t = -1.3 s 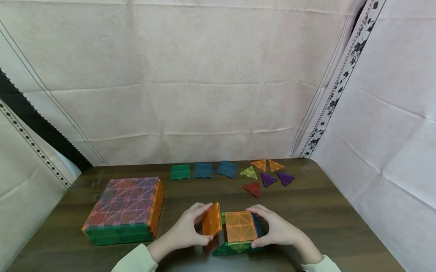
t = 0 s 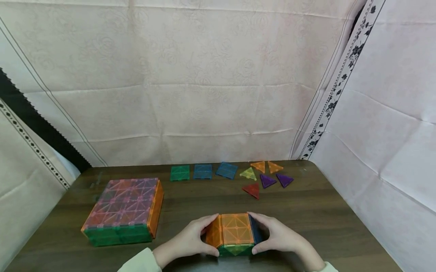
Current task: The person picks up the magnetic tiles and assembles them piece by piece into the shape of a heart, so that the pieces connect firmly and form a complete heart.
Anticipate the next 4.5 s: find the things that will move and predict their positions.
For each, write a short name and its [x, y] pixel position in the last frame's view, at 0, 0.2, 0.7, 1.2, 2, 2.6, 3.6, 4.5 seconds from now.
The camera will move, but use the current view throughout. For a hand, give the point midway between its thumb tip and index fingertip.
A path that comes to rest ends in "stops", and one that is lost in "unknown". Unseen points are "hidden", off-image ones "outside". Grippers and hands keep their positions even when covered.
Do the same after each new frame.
orange square magnetic tile: [213, 232] [213, 232] [207, 225] [202, 227] [194, 237] [156, 254] hidden [84, 251]
trapezoid block of magnetic tiles: [236, 233] [236, 232] [229, 225] [223, 225] [216, 234] [182, 249] [119, 252] [117, 249]
left hand: [217, 230] [218, 230] [212, 224] [206, 225] [197, 228] [157, 247] unknown
right hand: [248, 228] [247, 227] [239, 222] [234, 222] [232, 225] [204, 237] [143, 242] [157, 232]

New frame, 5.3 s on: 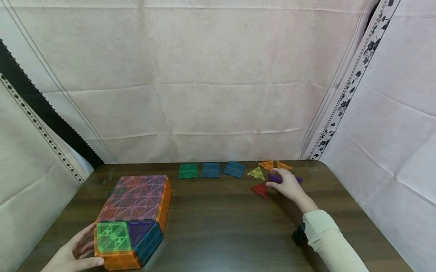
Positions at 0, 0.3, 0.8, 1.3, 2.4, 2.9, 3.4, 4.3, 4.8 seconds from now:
purple triangle magnetic tile: [299, 180] [290, 177] [292, 179] [295, 182] [257, 194] [228, 206] [212, 214] stops
left hand: [97, 237] [97, 237] [97, 237] [97, 237] [95, 233] [99, 216] [131, 196] [203, 207] [208, 213]
right hand: [268, 176] [283, 175] [290, 178] [292, 183] [256, 186] [230, 201] [215, 210] [211, 214] [211, 215]

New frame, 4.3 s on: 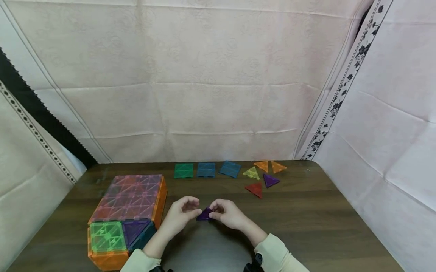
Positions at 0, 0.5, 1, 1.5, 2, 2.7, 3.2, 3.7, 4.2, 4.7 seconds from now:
red triangle magnetic tile: [255, 189] [255, 189] [255, 189] [255, 189] [254, 188] [252, 193] [233, 201] [219, 210] [214, 212] [213, 216]
left hand: [199, 206] [204, 212] stops
right hand: [208, 214] [207, 214] [220, 201] [249, 182] [253, 187] [247, 191] [228, 198] [216, 207] [212, 210] [216, 208]

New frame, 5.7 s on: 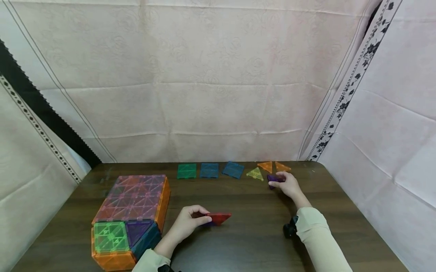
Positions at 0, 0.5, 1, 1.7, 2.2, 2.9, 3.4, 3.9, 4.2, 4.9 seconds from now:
purple triangle magnetic tile: [209, 223] [209, 223] [210, 224] [210, 223] [208, 221] [204, 214] stops
red triangle magnetic tile: [219, 218] [219, 218] [219, 218] [219, 218] [217, 216] [211, 207] stops
purple triangle magnetic tile: [273, 180] [273, 181] [267, 190] [231, 222] [228, 217] [222, 205] stops
left hand: [210, 217] [210, 216] [209, 217] [210, 217] [208, 215] [203, 209] stops
right hand: [271, 178] [270, 182] [265, 188] [233, 221] [227, 217] [220, 205] [250, 174] [255, 172] [255, 172] [254, 179]

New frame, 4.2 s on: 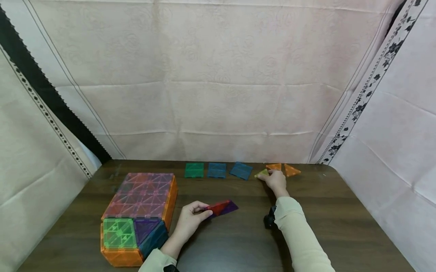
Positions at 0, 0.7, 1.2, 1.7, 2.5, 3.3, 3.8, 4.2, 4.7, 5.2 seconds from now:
yellow-green triangle magnetic tile: [262, 175] [261, 183] [253, 204] [236, 225] [231, 232] stops
orange triangle magnetic tile: [291, 171] [291, 171] [291, 171] [291, 171] [291, 171] [288, 171] [287, 175] [285, 190] [285, 193] [284, 194]
left hand: [210, 210] [211, 208] [209, 199] [230, 223] [229, 232] stops
right hand: [263, 173] [262, 181] [257, 202] [239, 225] [234, 228] [280, 171] [283, 176] [280, 193] [282, 191] [280, 195]

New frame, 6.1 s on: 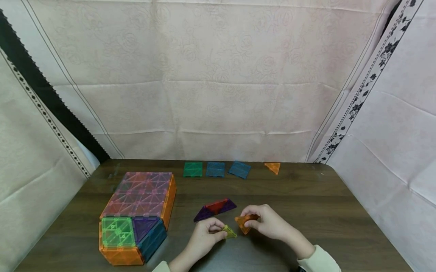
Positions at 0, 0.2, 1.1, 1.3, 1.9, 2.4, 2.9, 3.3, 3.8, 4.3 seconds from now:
orange triangle magnetic tile: [244, 223] [238, 228] stops
orange triangle magnetic tile: [273, 168] [273, 168] [273, 168] [273, 168] [271, 167] [271, 177] [269, 197] [269, 197] [269, 201] [259, 220]
right hand: [241, 222] [235, 229] [243, 207] [254, 186] [268, 170] [268, 179] [266, 203] [266, 196] [265, 203] [260, 219]

